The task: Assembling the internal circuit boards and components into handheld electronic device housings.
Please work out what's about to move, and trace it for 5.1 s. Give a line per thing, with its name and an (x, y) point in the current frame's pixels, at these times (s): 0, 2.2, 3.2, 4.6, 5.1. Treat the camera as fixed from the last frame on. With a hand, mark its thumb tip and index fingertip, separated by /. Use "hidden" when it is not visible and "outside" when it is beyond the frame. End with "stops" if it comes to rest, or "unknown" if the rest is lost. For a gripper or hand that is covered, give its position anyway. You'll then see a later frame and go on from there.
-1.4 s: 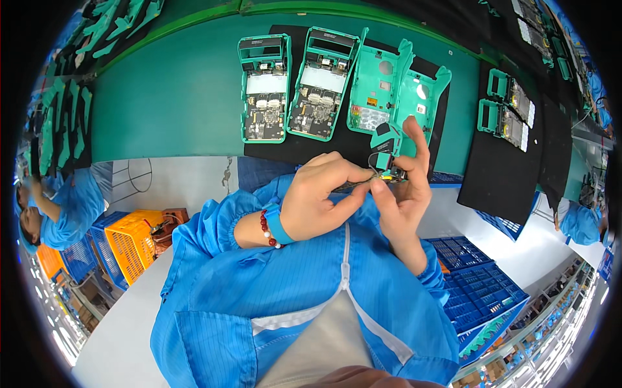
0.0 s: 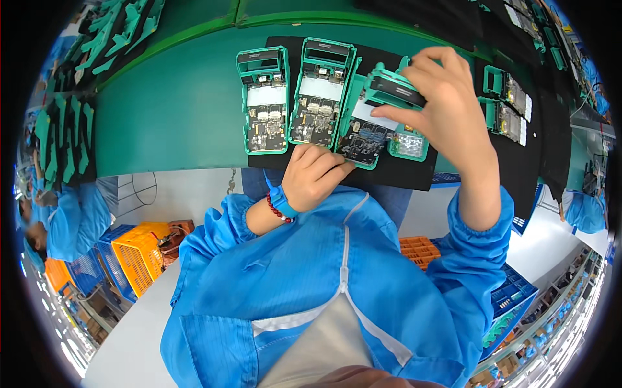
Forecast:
circuit board assembly with green top frame: (375, 119) (365, 148) hidden (369, 104) (374, 100)
green device housing with keypad: (354, 105) (330, 149) (371, 154) (368, 108) (373, 103)
left hand: (341, 172)/(352, 166) (266, 142)/(294, 134) (302, 163)/(329, 150) (352, 165)/(372, 147) (379, 183)/(389, 168)
right hand: (388, 111)/(405, 77) (353, 172)/(387, 132) (402, 129)/(412, 118) (450, 133)/(462, 118) (509, 134)/(498, 139)

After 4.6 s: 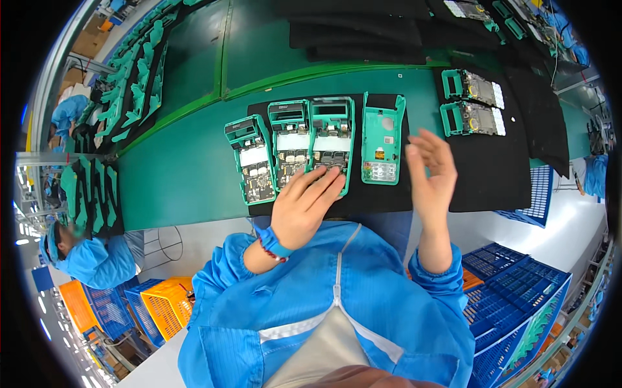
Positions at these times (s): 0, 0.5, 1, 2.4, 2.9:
circuit board assembly with green top frame: (472, 119) (467, 118) (347, 177) (433, 151) (382, 160)
left hand: (332, 200)/(343, 181) (354, 210)/(364, 196) (354, 196)/(350, 158) (368, 201)/(372, 192) (359, 207)/(364, 201)
right hand: (414, 150)/(424, 132) (482, 129)/(472, 139) (388, 207)/(389, 173) (453, 157)/(467, 137) (382, 154)/(395, 118)

